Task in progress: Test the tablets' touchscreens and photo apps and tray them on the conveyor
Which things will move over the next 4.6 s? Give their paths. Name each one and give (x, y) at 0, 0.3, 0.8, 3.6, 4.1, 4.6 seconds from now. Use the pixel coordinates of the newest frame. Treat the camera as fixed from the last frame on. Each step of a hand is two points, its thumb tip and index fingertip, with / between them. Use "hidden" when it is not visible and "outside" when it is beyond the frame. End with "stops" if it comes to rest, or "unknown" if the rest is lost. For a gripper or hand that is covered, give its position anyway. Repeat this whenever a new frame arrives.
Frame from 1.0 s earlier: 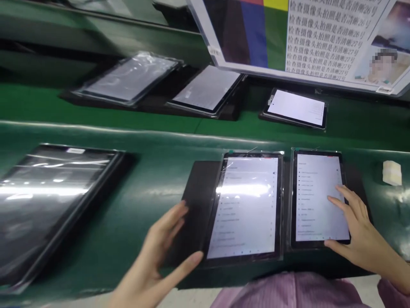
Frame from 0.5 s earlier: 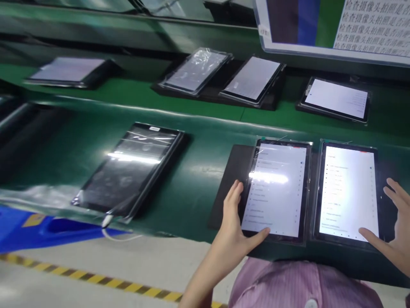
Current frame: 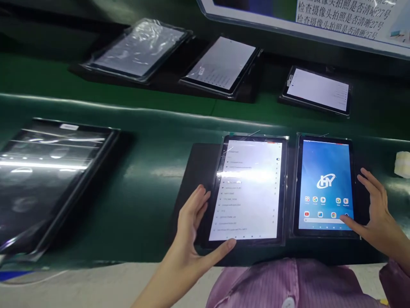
tablet with white labels: (318, 90) (318, 90) (318, 90) (356, 99) (378, 102) (345, 170)
left hand: (229, 231)/(202, 189) (227, 231)/(202, 190) (264, 223)/(218, 180) unknown
right hand: (342, 212)/(357, 176) (348, 210)/(364, 173) (350, 203)/(366, 170) (383, 102)/(380, 106) outside (394, 129)/(374, 133)

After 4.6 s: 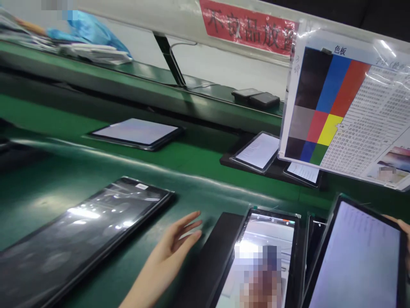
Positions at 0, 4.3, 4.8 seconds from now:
tablet with white labels: (359, 261) hidden outside

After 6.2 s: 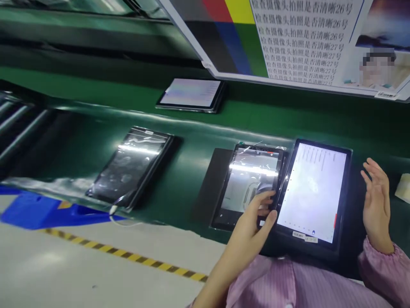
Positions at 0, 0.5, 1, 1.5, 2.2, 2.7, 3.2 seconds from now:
left hand: (272, 210)/(272, 196) (288, 213)/(277, 185) (282, 209)/(277, 186) (284, 216)/(280, 188) (277, 175)/(287, 160) (277, 170)/(293, 160) (277, 192)/(282, 179)
right hand: (373, 185)/(364, 170) (371, 188)/(364, 175) (362, 188)/(363, 175) stops

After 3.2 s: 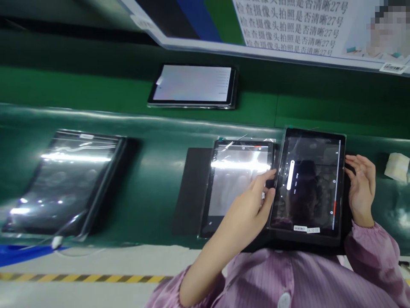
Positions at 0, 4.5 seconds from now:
left hand: (273, 189)/(275, 173) (205, 217)/(199, 188)
right hand: (357, 169)/(357, 158) (331, 170)/(321, 158)

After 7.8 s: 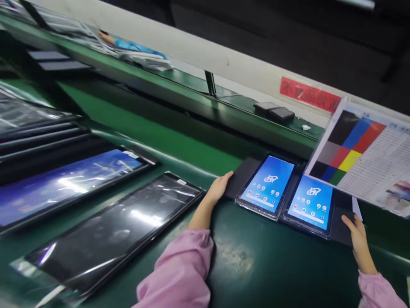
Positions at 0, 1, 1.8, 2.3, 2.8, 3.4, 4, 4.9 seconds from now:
black foam tray: (290, 198) (269, 171) (284, 178) stops
tablet in plastic film: (267, 184) (254, 162) (269, 166) stops
tablet in plastic film: (312, 198) (288, 174) (302, 179) stops
tablet with white labels: (356, 208) (356, 208) (356, 208) (356, 208) (371, 224) (344, 285) (343, 281) (342, 275)
left hand: (236, 170)/(235, 178) (219, 152)/(222, 155) (248, 189)/(252, 186) (257, 197)/(258, 198) (255, 190)/(255, 192) (296, 259)/(295, 243) (304, 268)/(296, 246) outside/(298, 256)
right hand: (342, 213)/(342, 208) (306, 189)/(310, 186) unknown

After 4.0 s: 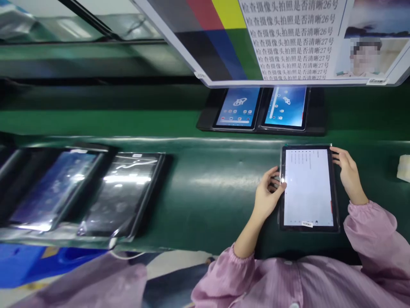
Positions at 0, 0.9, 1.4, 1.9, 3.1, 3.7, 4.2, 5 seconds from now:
tablet with white labels: (308, 188) (308, 185) (295, 194) (302, 195) (305, 188) stops
left hand: (284, 183)/(278, 169) (291, 211)/(278, 175) (299, 228)/(283, 176) (293, 216)/(280, 176) (284, 186)/(279, 167) (288, 151)/(285, 149) (284, 150)/(284, 149) (286, 184)/(281, 155)

